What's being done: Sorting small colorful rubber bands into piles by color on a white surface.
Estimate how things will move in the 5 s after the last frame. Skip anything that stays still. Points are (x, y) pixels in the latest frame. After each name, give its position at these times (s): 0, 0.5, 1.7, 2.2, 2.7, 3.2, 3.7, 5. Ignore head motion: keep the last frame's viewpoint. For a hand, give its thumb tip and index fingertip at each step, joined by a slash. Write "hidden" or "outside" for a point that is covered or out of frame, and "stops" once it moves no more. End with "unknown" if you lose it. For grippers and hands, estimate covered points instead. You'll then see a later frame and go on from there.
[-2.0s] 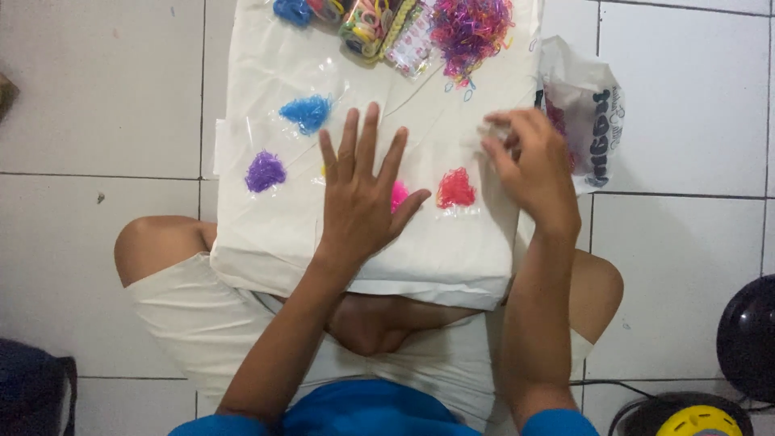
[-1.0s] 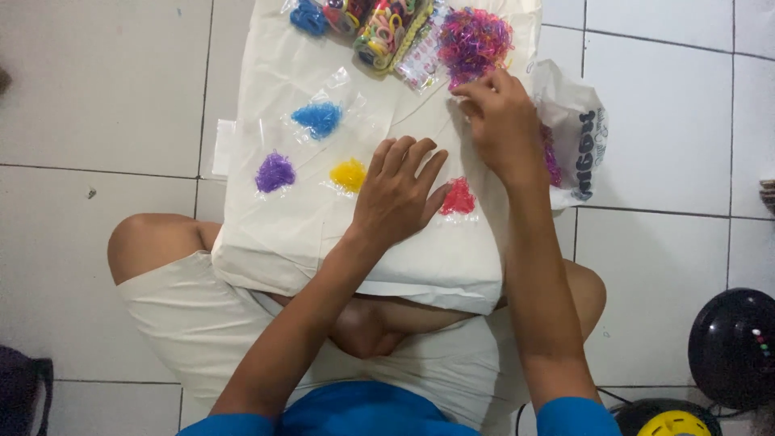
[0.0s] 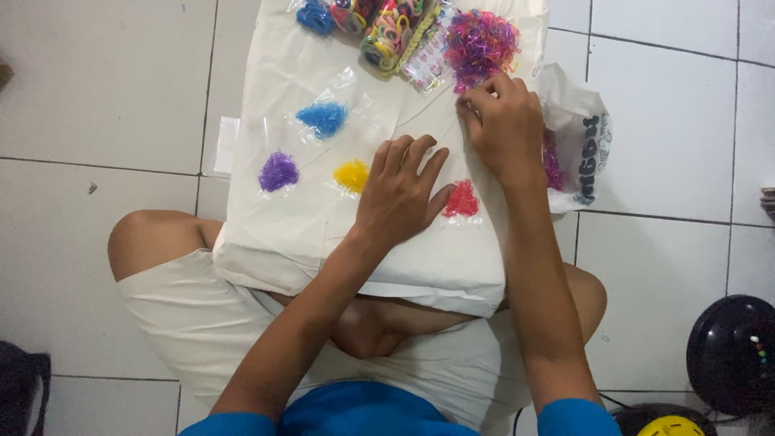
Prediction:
clear bag of blue rubber bands: (323, 116) (323, 116) (329, 120) (340, 117) (346, 122) (345, 123) (330, 116) (365, 115)
left hand: (451, 181)/(441, 148) (450, 182)/(451, 151) (340, 142)/(317, 84) (340, 137)/(326, 93) (345, 133)/(330, 98) (344, 133)/(325, 93) (344, 125)/(312, 78) (322, 112)/(304, 86)
right hand: (465, 106)/(466, 101) (488, 123)/(482, 121) (471, 121)/(474, 121) (371, 85)/(372, 82) (371, 89)/(371, 87) (372, 101)/(370, 96) (362, 101)/(338, 69) (378, 69)/(378, 68)

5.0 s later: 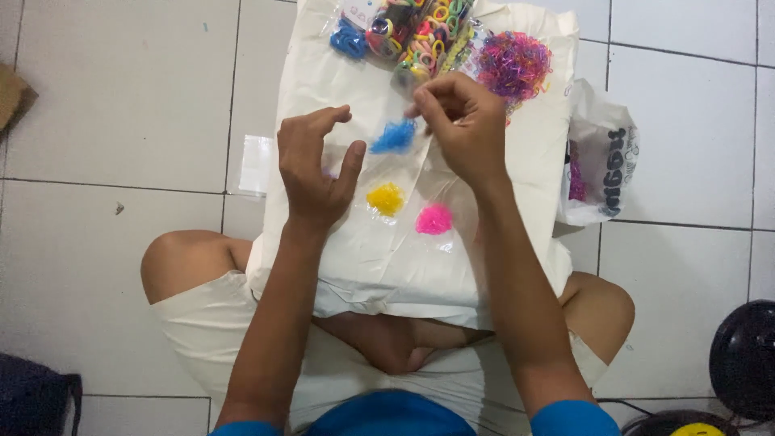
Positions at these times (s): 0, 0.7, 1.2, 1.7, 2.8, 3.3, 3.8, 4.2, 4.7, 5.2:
clear bag of blue rubber bands: (395, 134) (387, 130) (403, 124) (403, 120) (368, 122) (362, 122) (354, 129) stops
clear bag of red rubber bands: (494, 219) (494, 219) (494, 219) (494, 219) (494, 219) (494, 219) (494, 219) (494, 219) (494, 219) (511, 231)
left hand: (362, 139)/(347, 115) (375, 117)/(369, 114) (385, 108)/(380, 102) (378, 109)/(378, 95) (362, 112)/(340, 61) (376, 126)/(343, 62) (362, 131)/(336, 64) (384, 125)/(385, 86) (500, 253)/(498, 183) (492, 247)/(488, 234)
right hand: (418, 96)/(418, 95) (399, 114)/(404, 86) (415, 104)/(436, 60) (415, 97)/(411, 86) (511, 131)/(511, 116) (500, 119)/(502, 99) (511, 132)/(512, 120) (515, 147)/(513, 137) (501, 174)/(507, 168) (543, 222)/(543, 213)

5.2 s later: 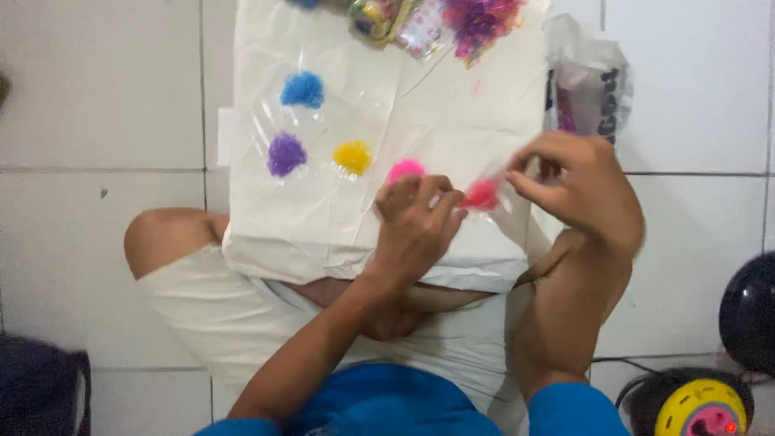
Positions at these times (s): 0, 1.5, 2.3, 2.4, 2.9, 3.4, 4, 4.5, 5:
clear bag of red rubber bands: (483, 193) (492, 221) (463, 170) (461, 171) (458, 181) (463, 202) stops
clear bag of pink rubber bands: (406, 171) (406, 171) (406, 171) (406, 171) (406, 171) (406, 171) (403, 175) (424, 206) (422, 190)
left hand: (464, 210)/(459, 196) (465, 223)/(468, 214) (366, 178)/(355, 166) (358, 175)/(342, 161) (401, 199)/(375, 157) (395, 192)/(367, 150) (410, 205)/(372, 151) (414, 232)/(376, 156) (426, 209)/(425, 174)
right hand: (514, 180)/(515, 170) (515, 224)/(513, 200) (488, 149)/(489, 141) (483, 143)/(485, 135) (485, 147)/(484, 158) (495, 139)/(488, 135) (421, 168)/(429, 170) (454, 182)/(458, 191) (453, 173)/(457, 173)

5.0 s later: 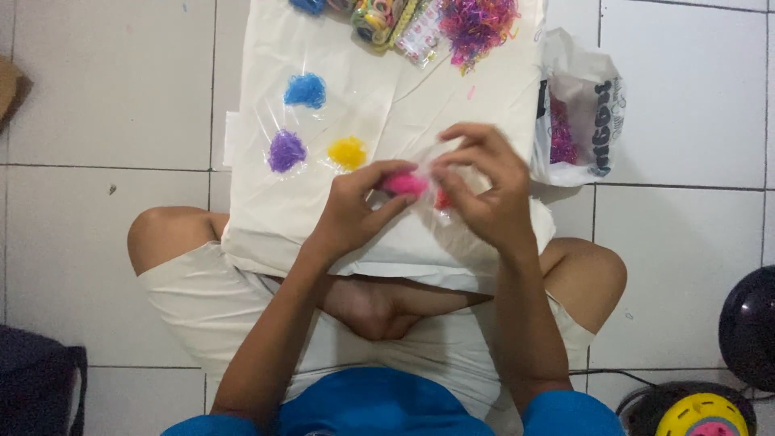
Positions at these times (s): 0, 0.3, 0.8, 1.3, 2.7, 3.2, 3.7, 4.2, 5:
clear bag of pink rubber bands: (408, 183) (422, 159) (419, 153) (416, 154) (393, 170) stops
single pink rubber band: (471, 92) (471, 92) (471, 92) (471, 92) hidden hidden (470, 121) hidden hidden
left hand: (412, 202)/(410, 167) (412, 181)/(406, 153) (416, 169)/(399, 135) (415, 174)/(400, 136) (420, 169)/(378, 122) (448, 201)/(423, 138) (448, 200)/(412, 132) (431, 182)/(391, 123) (430, 186)/(393, 123)
right hand: (434, 163)/(439, 163) (479, 132)/(475, 138) (461, 130)/(469, 117) (442, 130)/(446, 124) (482, 100)/(468, 99) (474, 120)/(472, 121) (474, 122)/(476, 116) (451, 113)/(450, 112) (436, 123)/(412, 132)

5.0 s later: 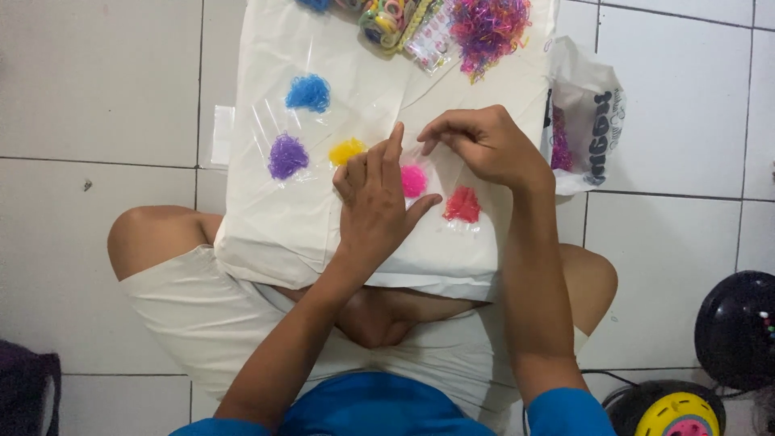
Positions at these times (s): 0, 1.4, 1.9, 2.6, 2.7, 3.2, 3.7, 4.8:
clear bag of yellow rubber bands: (346, 153) (346, 153) (346, 153) (350, 145) (358, 147) (377, 156) (377, 174) (357, 154)
left hand: (436, 193)/(404, 130) (440, 194)/(403, 129) (434, 183)/(392, 129) (361, 153)/(344, 139) (370, 155)/(351, 139) (384, 165)/(368, 145) (396, 172)/(381, 150) (373, 162)/(340, 123)
right hand: (449, 132)/(424, 141) (497, 107)/(491, 95) (491, 106)/(494, 106) (452, 108)/(454, 114) (441, 111)/(445, 117) (420, 125)/(419, 129) (411, 158)/(402, 138) (485, 105)/(487, 104)

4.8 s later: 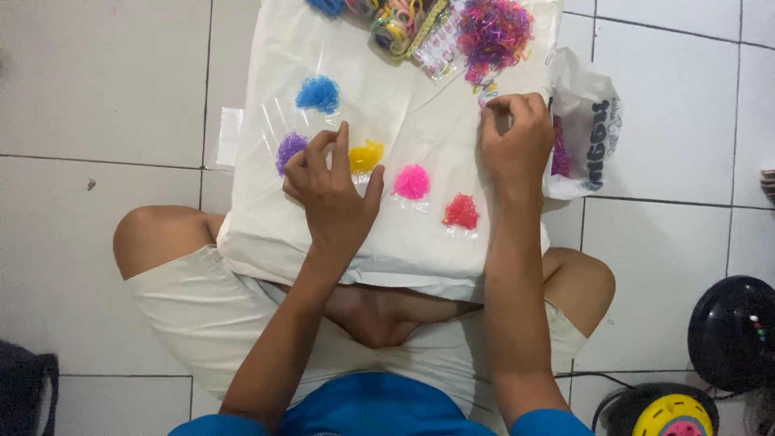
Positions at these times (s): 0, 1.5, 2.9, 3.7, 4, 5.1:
clear bag of purple rubber bands: (291, 151) (395, 187) (408, 203) (405, 202) (406, 192) (321, 156)
left hand: (378, 165)/(347, 126) (404, 195)/(395, 153) (393, 194)/(390, 173) (380, 187)/(379, 185) (386, 187)/(377, 173) (380, 180)/(360, 144)
right hand: (489, 111)/(490, 110) (444, 147)/(444, 154) (415, 182)/(420, 192) (411, 181)/(423, 169) (423, 174)/(433, 154) (475, 176)/(483, 177)

